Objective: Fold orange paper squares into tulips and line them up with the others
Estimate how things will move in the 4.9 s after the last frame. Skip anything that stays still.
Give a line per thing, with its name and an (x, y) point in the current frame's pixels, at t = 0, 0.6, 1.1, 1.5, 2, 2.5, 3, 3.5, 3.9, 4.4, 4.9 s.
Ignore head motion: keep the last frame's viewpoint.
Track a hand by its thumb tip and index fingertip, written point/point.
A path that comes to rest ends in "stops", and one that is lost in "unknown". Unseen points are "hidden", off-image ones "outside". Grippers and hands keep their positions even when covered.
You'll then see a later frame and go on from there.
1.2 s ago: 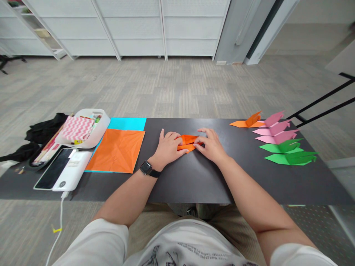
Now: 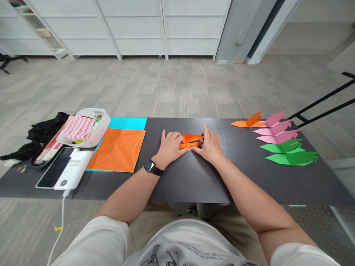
left hand: (189, 149)/(183, 145) (189, 149)/(183, 145) (188, 149)/(183, 145) (188, 149)/(183, 145) (188, 149)/(183, 145) (188, 150)/(183, 145) (188, 149)/(184, 145) (184, 145)/(182, 143) (182, 142)/(184, 142) (184, 146)/(184, 146) (184, 141)/(185, 139)
right hand: (192, 147)/(204, 124) (198, 142)/(211, 124) (203, 139)/(216, 123) (209, 137)/(220, 122) (206, 140)/(214, 125) (207, 138)/(215, 125) (203, 142)/(197, 142) (201, 145)/(195, 144) (202, 143)/(198, 142) (202, 142)/(198, 142) (198, 143)/(196, 141)

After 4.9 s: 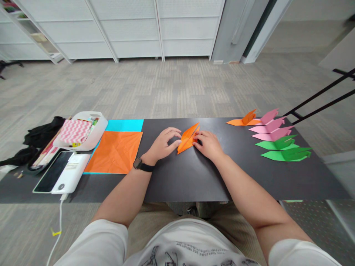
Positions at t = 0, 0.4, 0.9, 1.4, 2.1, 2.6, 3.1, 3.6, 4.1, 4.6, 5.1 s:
partly folded orange paper: (188, 137) (188, 138) (187, 137) (186, 137) (185, 142) (188, 146) (188, 146) (187, 145) (187, 145) (187, 145) (188, 142)
left hand: (180, 141)/(181, 139) (176, 138)/(180, 135) (180, 142)/(182, 139) (178, 141)/(181, 139) (177, 139)/(178, 140) (183, 148)/(184, 148) (183, 148)/(185, 148) (182, 147)/(184, 145) (181, 148)/(182, 138) (181, 146)/(181, 135) (183, 143)/(183, 144)
right hand: (194, 143)/(193, 141) (195, 140)/(191, 140) (188, 148)/(190, 140) (186, 153)/(188, 140) (189, 148)/(188, 144) (194, 144)/(191, 145) (194, 144)/(189, 146) (190, 147)/(186, 144) (191, 148)/(186, 145) (190, 148)/(186, 145) (189, 144)/(188, 141)

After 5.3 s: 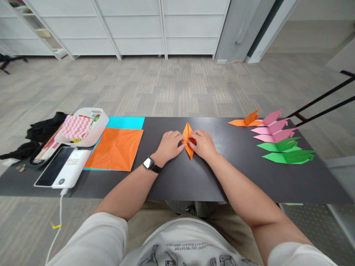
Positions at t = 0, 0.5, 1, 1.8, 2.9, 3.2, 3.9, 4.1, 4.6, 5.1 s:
partly folded orange paper: (188, 140) (189, 141) (189, 140) (188, 140) (188, 143) (187, 144) (185, 141) (190, 133) (187, 139) (187, 142)
left hand: (185, 145)/(184, 143) (189, 154)/(185, 143) (190, 154)/(186, 143) (191, 157)/(186, 143) (183, 142)/(185, 143) (183, 145)/(186, 142) (180, 138)/(183, 137) (181, 140)/(180, 130) (176, 137)/(179, 138) (184, 148)/(183, 144)
right hand: (189, 142)/(188, 139) (191, 146)/(187, 139) (191, 146)/(188, 140) (191, 146)/(187, 140) (194, 144)/(188, 141) (193, 142)/(188, 142) (196, 140)/(192, 139) (200, 136)/(196, 135) (193, 143)/(188, 140) (191, 149)/(189, 148)

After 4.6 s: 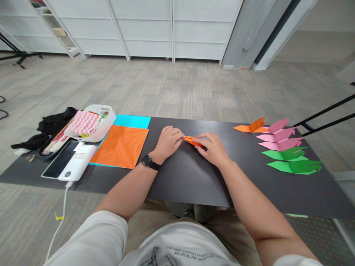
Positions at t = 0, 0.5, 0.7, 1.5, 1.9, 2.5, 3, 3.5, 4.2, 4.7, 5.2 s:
partly folded orange paper: (192, 141) (191, 144) (192, 144) (192, 144) (192, 144) (188, 158) (189, 158) (188, 158) (189, 159) (193, 159) (190, 159)
left hand: (181, 138)/(184, 140) (188, 150)/(187, 146) (189, 149)/(188, 148) (190, 146)/(189, 146) (190, 146)/(188, 147) (186, 161)/(183, 163) (186, 161)/(185, 162) (182, 160)/(186, 159) (186, 171)/(190, 166) stops
right hand: (197, 146)/(193, 142) (195, 151)/(193, 150) (195, 151)/(193, 150) (196, 147)/(196, 149) (196, 146)/(197, 147) (192, 162)/(193, 163) (194, 161)/(193, 162) (194, 160)/(193, 161) (194, 161)/(192, 160) (203, 160)/(201, 153) (195, 167)/(191, 166)

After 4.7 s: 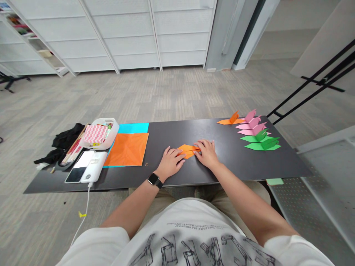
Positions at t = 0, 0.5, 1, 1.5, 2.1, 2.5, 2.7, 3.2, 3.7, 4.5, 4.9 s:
left hand: (184, 161)/(186, 157) (183, 160)/(186, 157) (177, 161)/(180, 158) (187, 164)/(189, 158) (183, 156)/(187, 154) (185, 154)/(190, 154) (186, 156)/(189, 154) (186, 155)/(189, 155) (184, 155)/(188, 152) stops
right hand: (196, 151)/(194, 145) (191, 157)/(187, 156) (190, 156)/(187, 156) (191, 157)/(187, 155) (197, 158)/(188, 155) (194, 156)/(190, 156) (193, 155)/(191, 156) (191, 155)/(190, 156) (191, 153)/(190, 154) (191, 153)/(189, 150) (192, 153)/(189, 149)

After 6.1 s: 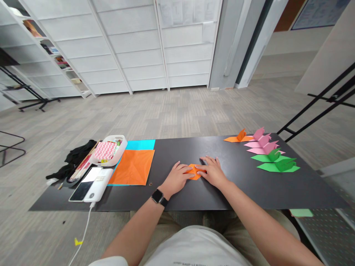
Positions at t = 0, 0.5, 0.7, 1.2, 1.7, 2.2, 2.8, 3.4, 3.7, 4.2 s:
left hand: (187, 177)/(195, 177) (186, 178)/(192, 178) (190, 177)/(192, 175) (195, 180)/(195, 176) (194, 180)/(195, 175) (191, 174)/(193, 175) (188, 175)/(192, 171) (194, 176)/(193, 174) (191, 173)/(190, 173) (194, 179)/(194, 177)
right hand: (199, 172)/(195, 167) (199, 172)/(195, 167) (199, 172)/(195, 168) (200, 175)/(195, 170) (199, 174)/(195, 173) (201, 177)/(195, 173) (198, 169)/(195, 171) (199, 171)/(199, 172) (196, 168)/(196, 169) (196, 165)/(195, 161)

